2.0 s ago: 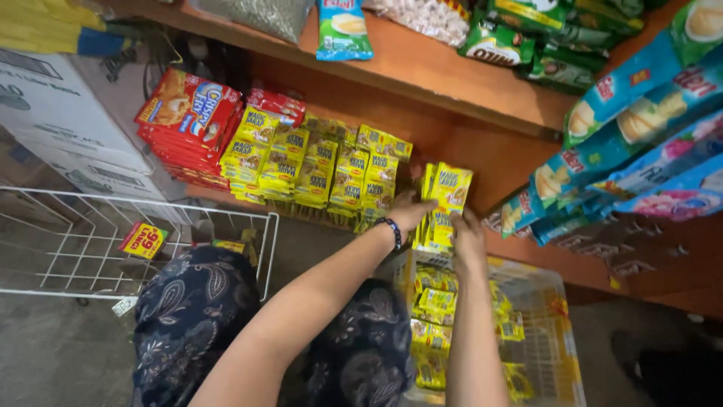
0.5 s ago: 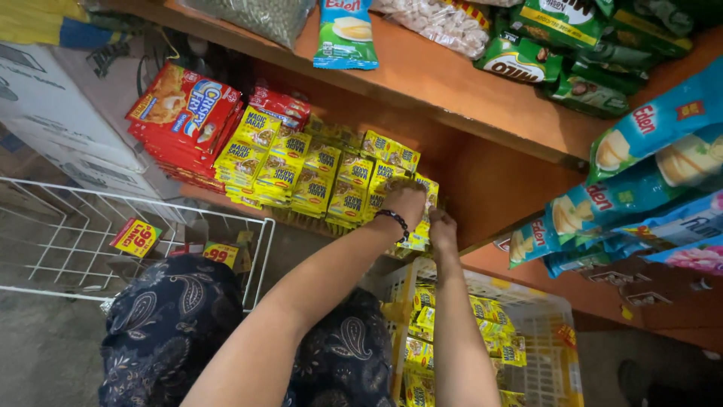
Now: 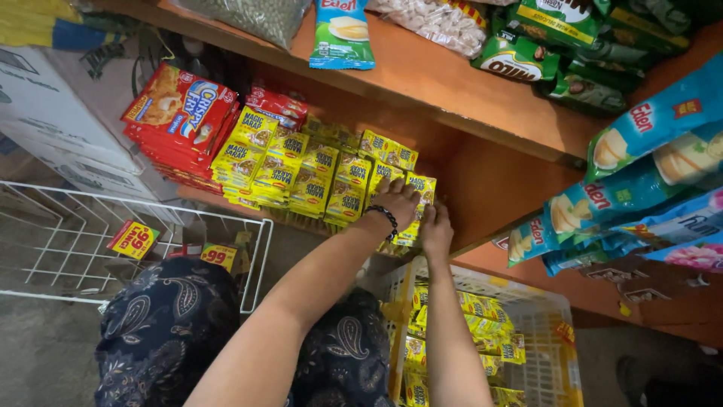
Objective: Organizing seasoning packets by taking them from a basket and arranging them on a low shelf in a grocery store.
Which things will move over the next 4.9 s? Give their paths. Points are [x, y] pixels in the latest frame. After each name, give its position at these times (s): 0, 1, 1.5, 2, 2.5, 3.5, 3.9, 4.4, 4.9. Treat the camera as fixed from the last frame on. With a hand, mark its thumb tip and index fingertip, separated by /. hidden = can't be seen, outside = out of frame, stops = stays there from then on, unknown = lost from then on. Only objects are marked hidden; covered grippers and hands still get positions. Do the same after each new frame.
long strip of yellow Magic Sarap sachets: hidden hidden [484, 401] [484, 401] [473, 399] [465, 406] [487, 401] outside [580, 395]
left hand: [412, 213]/[414, 197] [408, 207]/[417, 185] [426, 222]/[434, 199] [446, 335]/[443, 323] [432, 382]/[431, 373] [463, 379]/[467, 359] [481, 372]/[491, 359] outside/[568, 376] [503, 377]/[522, 358]
right hand: [430, 206]/[433, 204] [408, 228]/[414, 213] [430, 270]/[436, 254] [430, 361]/[432, 352] [433, 383]/[437, 373] [485, 393]/[488, 379] [485, 400]/[498, 382] [536, 406]/[535, 383] outside/[644, 364]

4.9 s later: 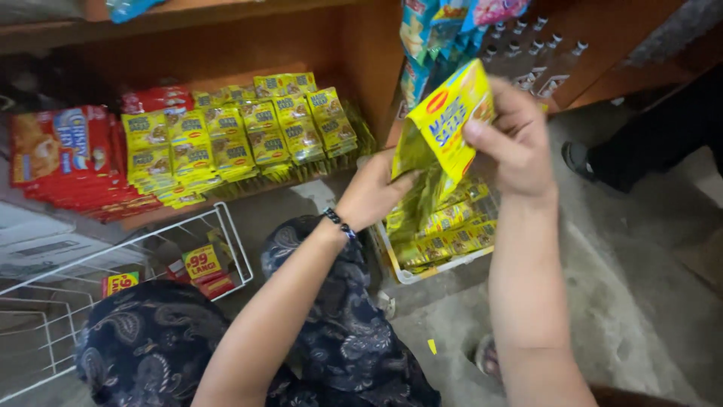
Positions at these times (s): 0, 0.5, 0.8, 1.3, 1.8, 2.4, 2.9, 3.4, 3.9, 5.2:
long strip of yellow Magic Sarap sachets: [441, 141] [396, 98] [339, 64] [184, 141] [183, 175] [172, 146] [136, 153] [149, 169] [164, 156] [141, 144]
left hand: [416, 180]/[424, 159] [323, 150]/[322, 135] [299, 168]/[281, 154] [179, 138]/[164, 121] [174, 146]/[168, 113] [184, 145]/[179, 112] [98, 127]/[100, 109] [126, 130]/[138, 120] [154, 137]/[168, 121] [164, 135]/[135, 121]
right hand: [471, 129]/[466, 88] outside outside [253, 98]/[230, 71] [241, 181]/[231, 148] [209, 93]/[208, 93] [201, 138]/[208, 137] [186, 139]/[202, 134] [186, 117]/[177, 88] [163, 109]/[173, 94]

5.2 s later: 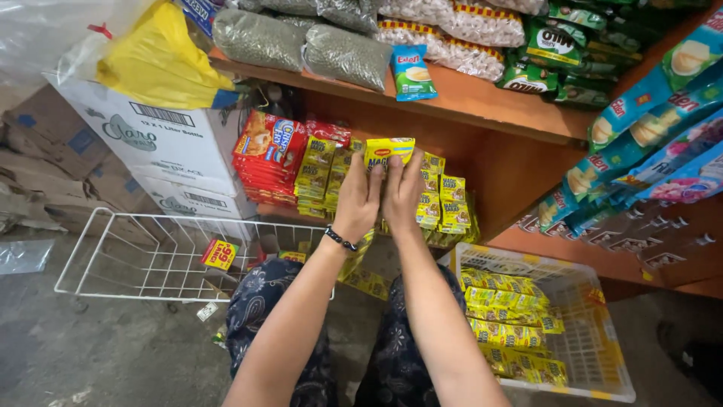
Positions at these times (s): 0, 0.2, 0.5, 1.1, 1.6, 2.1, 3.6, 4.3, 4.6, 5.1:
long strip of yellow Magic Sarap sachets: [382, 175] [383, 179] [353, 180] [319, 175] [315, 186] [330, 186] [370, 187] [378, 189] [386, 187] [385, 185]
left hand: [377, 170]/[361, 151] [380, 167]/[380, 151] [336, 147]/[342, 135] [286, 128]/[288, 119] [266, 124]/[271, 114] [274, 128]/[273, 119] [345, 146]/[342, 137] [365, 158]/[359, 144] [372, 169]/[361, 151] [366, 160]/[368, 151]
right hand: [396, 156]/[401, 147] [400, 152]/[403, 149] [357, 179]/[362, 169] [330, 227]/[329, 215] [355, 261]/[355, 235] [375, 247]/[377, 214] [402, 197]/[412, 182] [412, 181]/[422, 165] [419, 168]/[426, 157] [413, 169]/[422, 162]

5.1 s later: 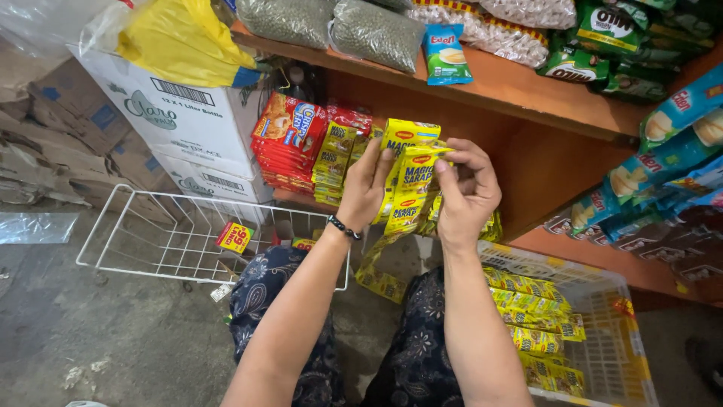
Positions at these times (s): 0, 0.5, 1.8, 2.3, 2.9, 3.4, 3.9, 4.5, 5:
long strip of yellow Magic Sarap sachets: [409, 181] [412, 183] [415, 178] [424, 174] [335, 170] [350, 194] [361, 184] [401, 190] [432, 190]
left hand: [391, 152]/[393, 144] [391, 159]/[390, 152] [410, 172]/[400, 154] [418, 171]/[406, 151] [299, 117]/[294, 112] [297, 115]/[289, 109] [295, 118]/[272, 106] [364, 146]/[352, 124] [402, 155]/[398, 135]
right hand: [440, 165]/[451, 158] [445, 163]/[462, 160] [443, 153]/[435, 138] [448, 150]/[445, 142] [357, 240]/[351, 222] [393, 282]/[379, 242] [438, 260]/[429, 229] [456, 238]/[453, 224] [455, 206]/[453, 188]

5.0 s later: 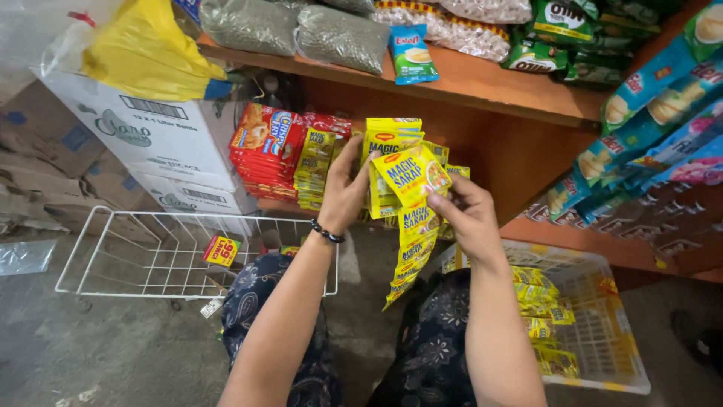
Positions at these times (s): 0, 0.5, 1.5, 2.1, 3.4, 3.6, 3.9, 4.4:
long strip of yellow Magic Sarap sachets: [407, 187] [367, 195] [392, 182] [395, 192] [358, 163] [344, 163] [353, 171] [361, 183]
left hand: [375, 155]/[370, 136] [284, 137]/[273, 130] [371, 159]/[370, 146] [372, 162]/[379, 152] [331, 140]/[325, 126] [315, 136]/[304, 122] [321, 140]/[308, 123] [320, 141]/[305, 125]
right hand: [430, 200]/[427, 183] [429, 222]/[421, 217] [422, 178]/[429, 171] [423, 164]/[435, 166] [372, 233]/[372, 188] [383, 244]/[381, 191] [402, 250]/[399, 219] [420, 247]/[418, 220]

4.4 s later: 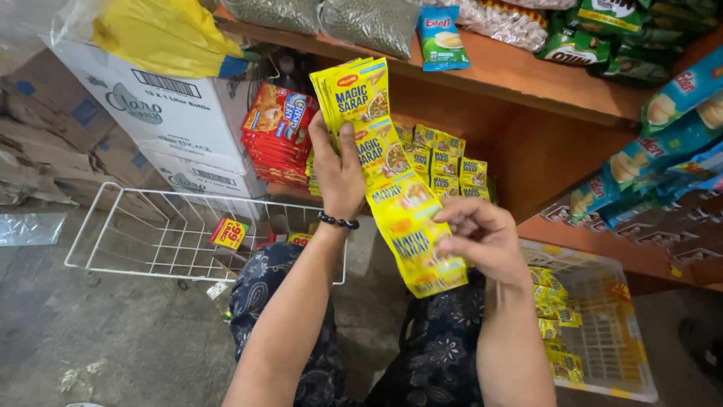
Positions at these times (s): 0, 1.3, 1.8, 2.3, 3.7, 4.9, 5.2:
long strip of yellow Magic Sarap sachets: [386, 172] [412, 162] [389, 162] [433, 159] [441, 170] [524, 205] [522, 206]
left hand: [346, 125]/[331, 107] [391, 145]/[376, 120] [333, 121]/[313, 103] [399, 151]/[387, 126] [429, 174]/[431, 167] [540, 189]/[536, 190] [529, 193]/[514, 187]
right hand: [444, 243]/[444, 214] [424, 179]/[457, 152] [453, 221]/[461, 168] [486, 172]/[506, 161] [457, 173]/[477, 139] [523, 235]/[548, 218] [523, 239]/[548, 216]

